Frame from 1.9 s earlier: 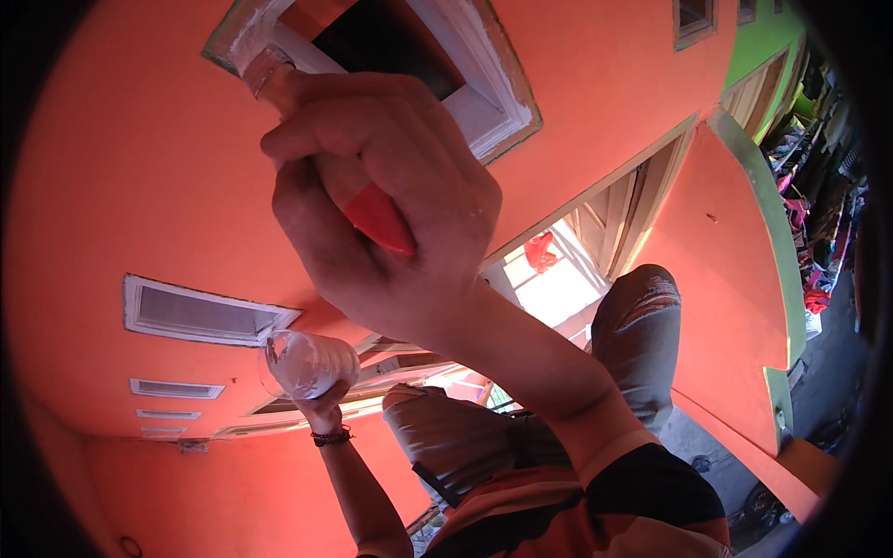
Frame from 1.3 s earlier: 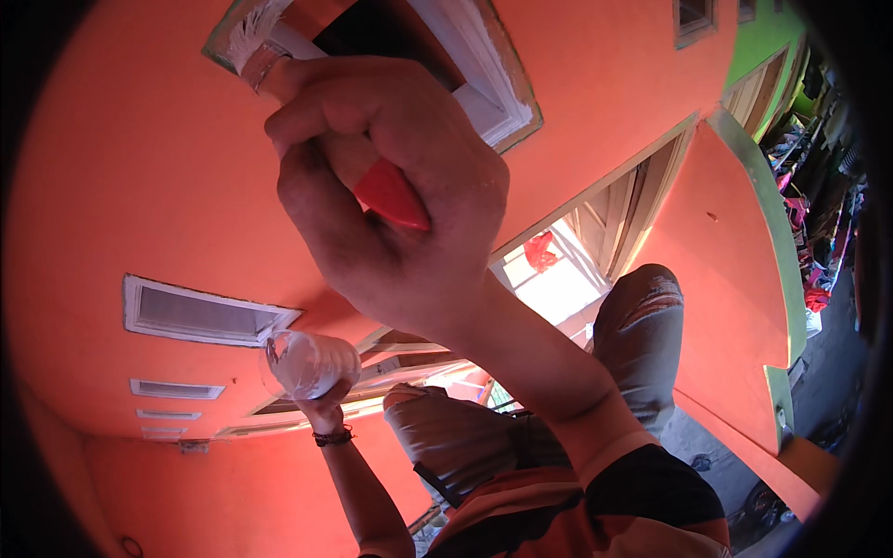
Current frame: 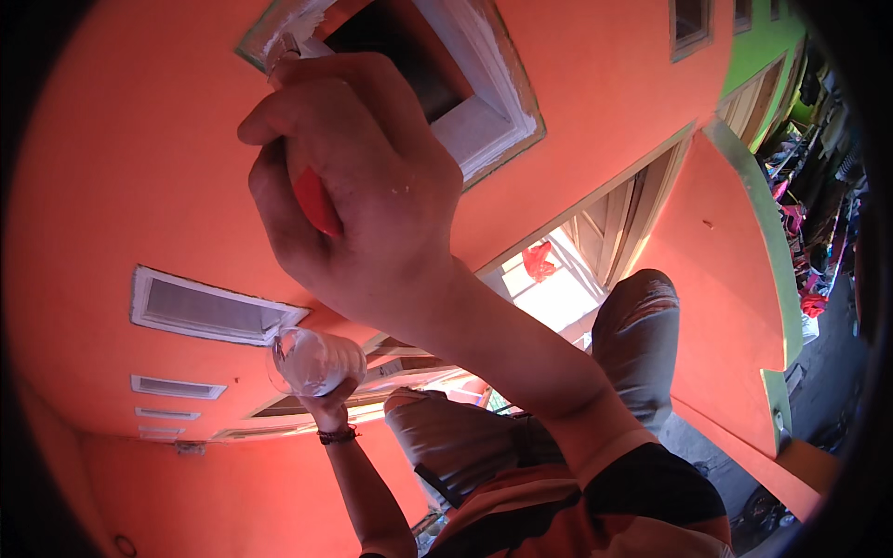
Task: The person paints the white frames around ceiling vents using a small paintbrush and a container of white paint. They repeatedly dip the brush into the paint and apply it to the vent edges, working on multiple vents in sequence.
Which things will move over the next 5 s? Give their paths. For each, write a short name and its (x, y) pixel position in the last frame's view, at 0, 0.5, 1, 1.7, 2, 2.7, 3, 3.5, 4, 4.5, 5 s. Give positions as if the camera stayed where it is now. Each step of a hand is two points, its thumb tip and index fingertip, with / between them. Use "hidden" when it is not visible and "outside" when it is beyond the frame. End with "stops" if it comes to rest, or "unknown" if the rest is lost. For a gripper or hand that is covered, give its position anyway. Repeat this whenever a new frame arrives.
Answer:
wooden paintbrush with red tip: (297, 133) (444, 36) (403, 85) (427, 95) (413, 62) (466, 97) (546, 162) (554, 280) (453, 373) (414, 386) (418, 385)
clear plastic container of white paint: (318, 363) (316, 361) (319, 360) (320, 369) (319, 370) (318, 373) (318, 367) (387, 386) (445, 369) (427, 373) (423, 376)
left hand: (352, 383)/(283, 336) (353, 377)/(296, 339) (354, 378)/(284, 339) (347, 389)/(277, 347) (346, 392)/(299, 351) (344, 391)/(273, 351) (348, 384)/(277, 342) (427, 396)/(357, 360) (462, 374)/(410, 348) (446, 374)/(393, 357) (442, 375)/(390, 360)
right hand: (275, 155)/(270, 132) (442, 71)/(432, 64) (418, 115)/(388, 105) (454, 155)/(458, 122) (451, 81)/(443, 61) (499, 104)/(491, 93) (588, 181)/(580, 158) (575, 278)/(572, 263) (461, 368)/(463, 360) (397, 395)/(410, 383) (403, 391)/(416, 384)

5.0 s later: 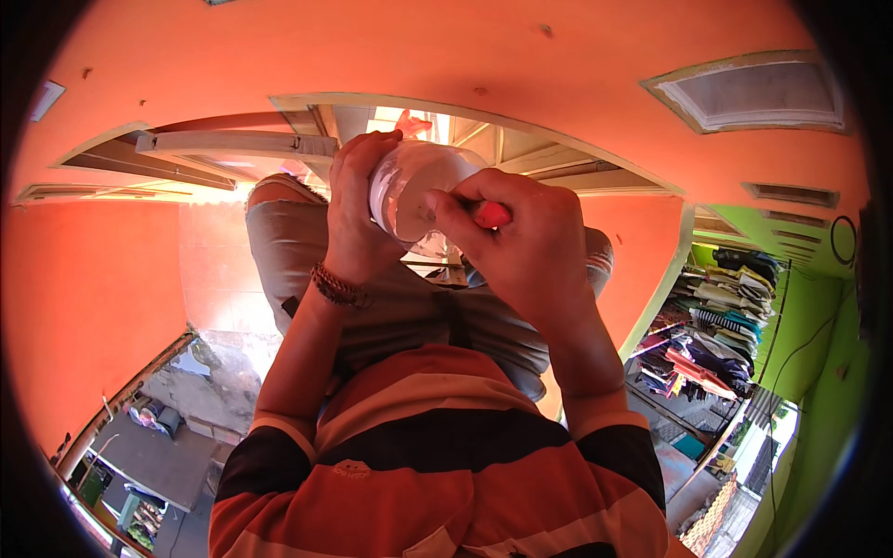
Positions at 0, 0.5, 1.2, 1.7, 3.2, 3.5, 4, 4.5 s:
wooden paintbrush with red tip: (469, 209) (421, 218) (478, 193) (485, 213) (490, 214) (514, 195) (581, 200) (623, 219)
clear plastic container of white paint: (419, 190) (386, 190) (395, 199) (414, 207) (408, 201) (394, 192) (322, 134) (236, 70)
left hand: (434, 200)/(393, 141) (405, 200)/(361, 143) (414, 212)/(372, 144) (427, 216)/(389, 155) (407, 208)/(377, 151) (401, 222)/(367, 153) (362, 190)/(322, 69) (267, 119)/(232, 17)
right hand: (435, 204)/(459, 204) (404, 215)/(431, 219) (452, 184)/(471, 198) (461, 211)/(477, 208) (504, 197)/(507, 188) (559, 189)/(550, 179) (616, 217)/(614, 198) (636, 246)/(644, 238)

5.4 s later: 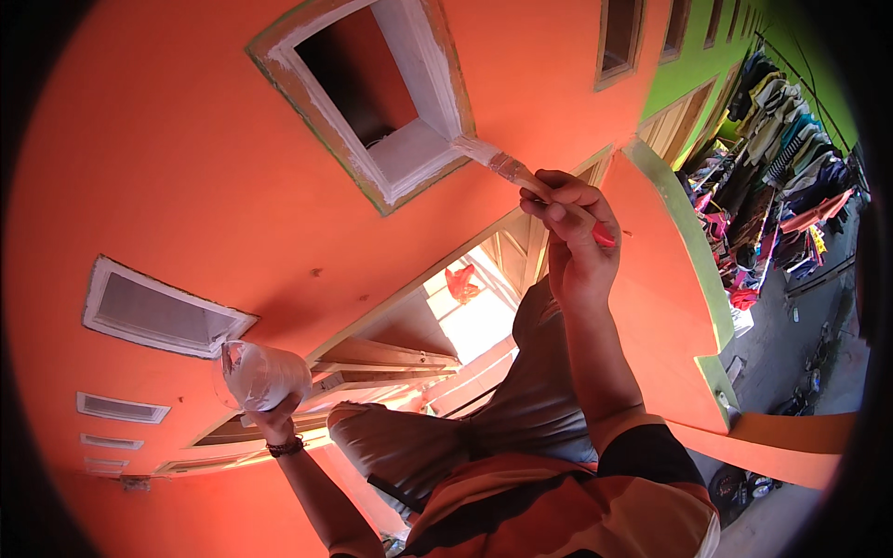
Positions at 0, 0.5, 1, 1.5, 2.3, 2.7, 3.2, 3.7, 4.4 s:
wooden paintbrush with red tip: (530, 181) (493, 124) (433, 61) (434, 80) (392, 72) (406, 86) (504, 205) (463, 232) (383, 137)
left hand: (293, 400)/(231, 350) (295, 396)/(229, 351) (297, 395)/(237, 357) (302, 386)/(227, 348) (306, 384)/(227, 347) (308, 385)/(230, 349) (309, 386)/(248, 347) (308, 385)/(241, 344) (310, 386)/(257, 351)
right hand: (553, 208)/(553, 195) (495, 159)/(506, 139) (403, 90)/(420, 62) (433, 125)/(445, 100) (441, 80)/(428, 60) (440, 106)/(446, 85) (542, 198)/(518, 201) (534, 272)/(498, 243) (392, 171)/(384, 139)

